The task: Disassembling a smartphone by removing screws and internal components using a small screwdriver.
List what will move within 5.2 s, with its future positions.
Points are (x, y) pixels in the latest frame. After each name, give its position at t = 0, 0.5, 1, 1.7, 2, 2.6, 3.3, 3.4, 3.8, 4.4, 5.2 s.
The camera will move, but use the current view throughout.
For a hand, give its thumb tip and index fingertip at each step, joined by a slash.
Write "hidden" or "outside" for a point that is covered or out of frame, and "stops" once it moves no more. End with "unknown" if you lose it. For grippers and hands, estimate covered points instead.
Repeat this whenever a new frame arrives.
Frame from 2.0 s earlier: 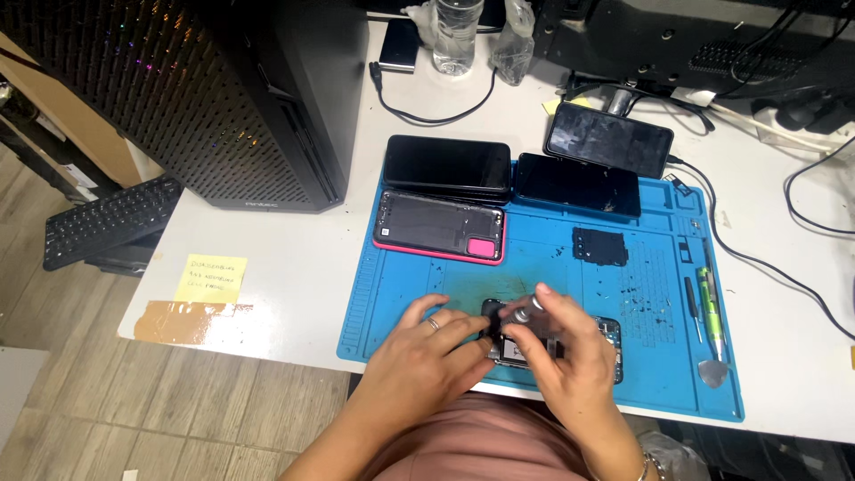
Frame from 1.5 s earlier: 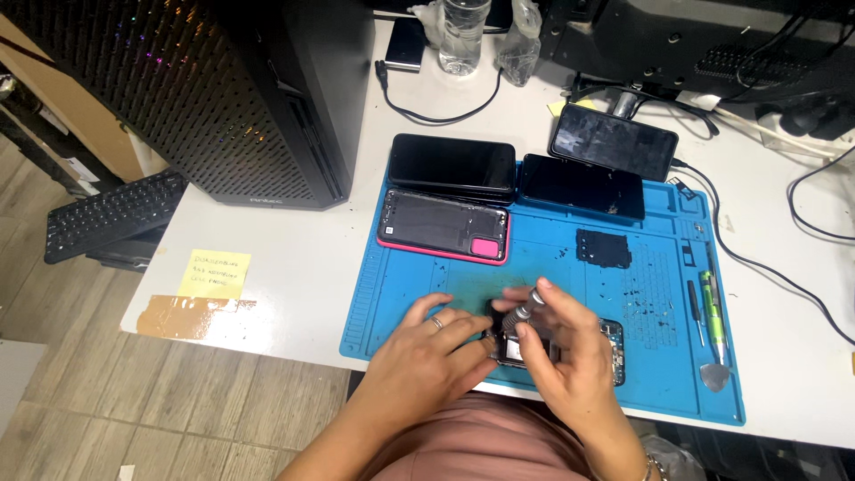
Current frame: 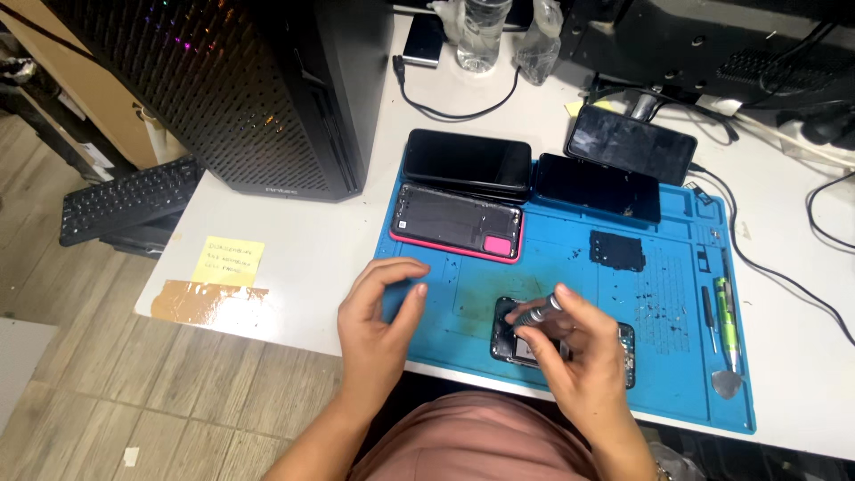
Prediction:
silver precision screwdriver: (537, 314) (539, 317) (614, 325) (636, 331) stops
left hand: (419, 284)/(426, 274) (434, 269)/(439, 263) (445, 279)/(441, 283) (516, 319)/(518, 318) (514, 319)/(520, 317) (518, 322)/(522, 316) (513, 316)/(516, 310) (513, 312)/(512, 309) (500, 300)/(501, 306) (520, 319)/(520, 319) (516, 323)/(519, 323)
right hand: (523, 335)/(558, 293) (521, 335)/(558, 300) (587, 339)/(666, 308) (614, 347)/(688, 313) stops

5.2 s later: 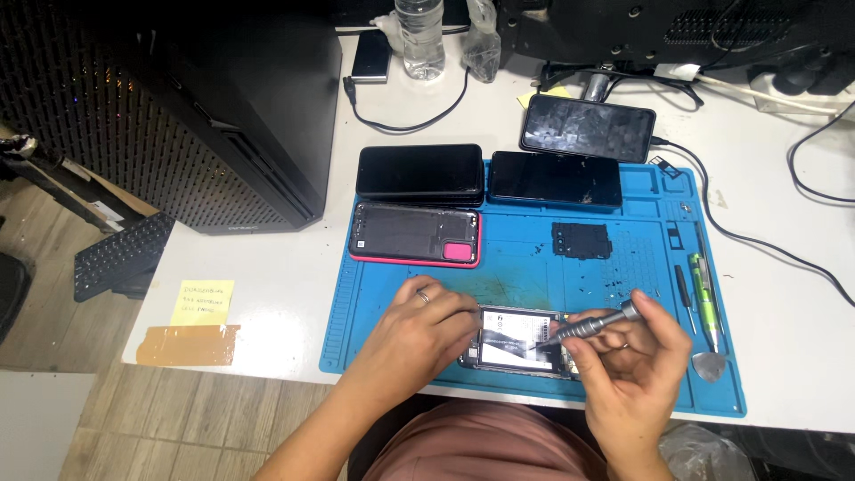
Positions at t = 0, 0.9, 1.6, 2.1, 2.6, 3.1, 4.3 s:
silver precision screwdriver: (589, 325) (591, 323) (512, 289) (507, 288) (494, 294) (497, 297) (514, 319)
left hand: (471, 329)/(472, 330) (469, 341)/(474, 329) (479, 375)/(476, 319) (477, 373)/(469, 325) (477, 374)/(468, 324) (477, 375)/(463, 330) (439, 319)/(438, 326)
right hand: (571, 343)/(636, 299) (568, 341)/(637, 296) (498, 313)/(534, 255) (493, 312)/(529, 255) (495, 317)/(508, 269) (482, 321)/(517, 272) (495, 340)/(547, 300)

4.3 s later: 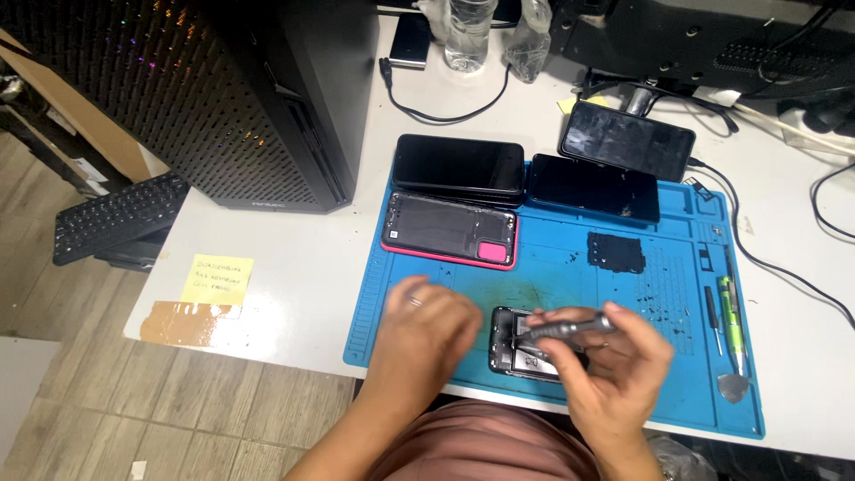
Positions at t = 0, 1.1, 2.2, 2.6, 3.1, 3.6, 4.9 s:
silver precision screwdriver: (566, 329) (749, 343) (739, 335) (740, 336) (739, 336) (742, 339) (743, 343)
left hand: (477, 320)/(476, 328) (486, 316)/(489, 309) (599, 264)/(595, 272) (577, 265)/(592, 269) (620, 280)/(618, 290) (630, 302)/(627, 312) (516, 305)/(523, 304)
right hand: (541, 347)/(608, 313) (726, 349)/(818, 335) (715, 340)/(802, 326) (719, 342)/(805, 326) (717, 340)/(806, 326) (722, 343)/(808, 330) (719, 345)/(811, 335)

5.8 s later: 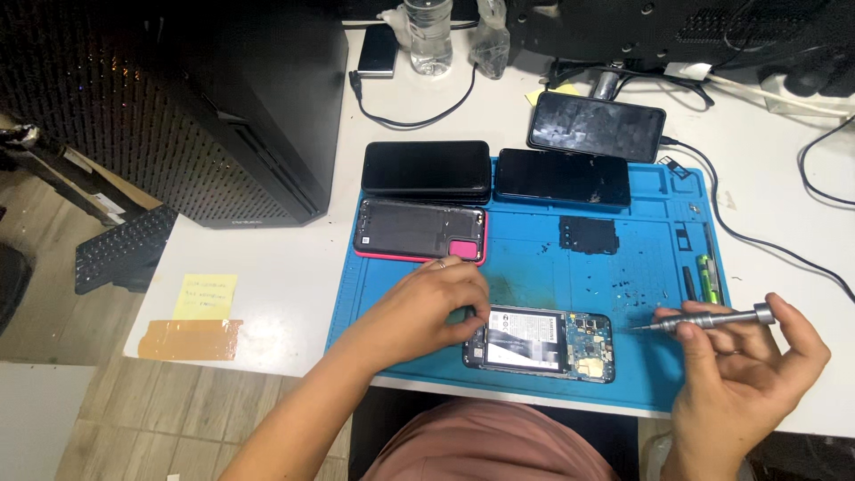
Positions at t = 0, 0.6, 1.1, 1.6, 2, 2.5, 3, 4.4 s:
silver precision screwdriver: (708, 319) (708, 320) (707, 322) (523, 290) (518, 293) (517, 294) (508, 297) (508, 298)
left hand: (480, 322)/(479, 324) (478, 327)/(483, 324) (482, 334)/(482, 328) (488, 375)/(483, 315) (486, 374)/(480, 313) (485, 375)/(480, 312) stops
right hand: (685, 321)/(773, 306) (686, 321)/(773, 306) (685, 325)/(773, 307) (508, 310)/(547, 260) (503, 312)/(542, 264) (502, 315)/(539, 264) (503, 317)/(525, 271) (491, 322)/(526, 276)

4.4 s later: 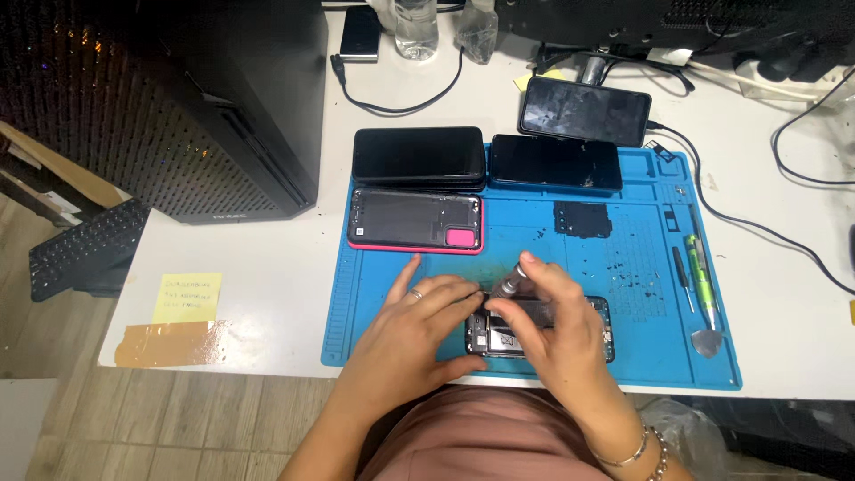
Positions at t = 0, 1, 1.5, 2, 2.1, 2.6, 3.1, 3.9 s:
silver precision screwdriver: (510, 285) (516, 288) (668, 335) (667, 329) (667, 329) (665, 330) (665, 321) (675, 330)
black plastic motherboard cover: (583, 219) (583, 219) (583, 219) (583, 219) (583, 219) (583, 219) (583, 219) (605, 215)
left hand: (485, 367)/(483, 299) (484, 370)/(475, 277) (465, 362)/(469, 291) (465, 363)/(467, 291) (460, 362)/(466, 301) (462, 367)/(475, 313) (503, 295)/(494, 284) (572, 209)/(632, 174)
right hand: (493, 309)/(529, 262) (503, 310)/(537, 263) (645, 331)/(723, 327) (645, 330)/(725, 318) (648, 332)/(727, 315) (645, 335)/(721, 314) (654, 333)/(723, 296) (667, 343)/(731, 303)

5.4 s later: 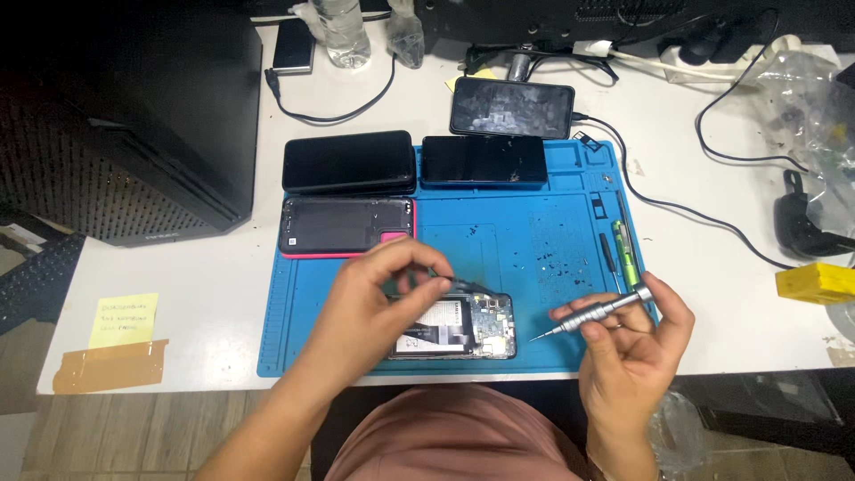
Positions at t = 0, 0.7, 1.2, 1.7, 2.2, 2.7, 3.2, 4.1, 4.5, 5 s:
silver precision screwdriver: (596, 311) (599, 314) (611, 314) (606, 313) (602, 314) (601, 313) (563, 329) (523, 330) stops
black plastic motherboard cover: (461, 285) (492, 305) (498, 328) (496, 327) stops
left hand: (448, 286)/(449, 282) (520, 369)/(515, 378) (495, 371)/(504, 282) (485, 362)/(505, 294) (486, 364)/(500, 316) (492, 362)/(503, 315) (473, 364)/(473, 299) (476, 360)/(483, 322) (473, 362)/(484, 331) (471, 357)/(482, 332)
right hand: (590, 324)/(648, 283) (594, 324)/(651, 283) (606, 326)/(666, 285) (602, 324)/(662, 282) (596, 325)/(655, 283) (595, 325)/(655, 283) (523, 344)/(536, 279) (505, 354)/(502, 293) stops

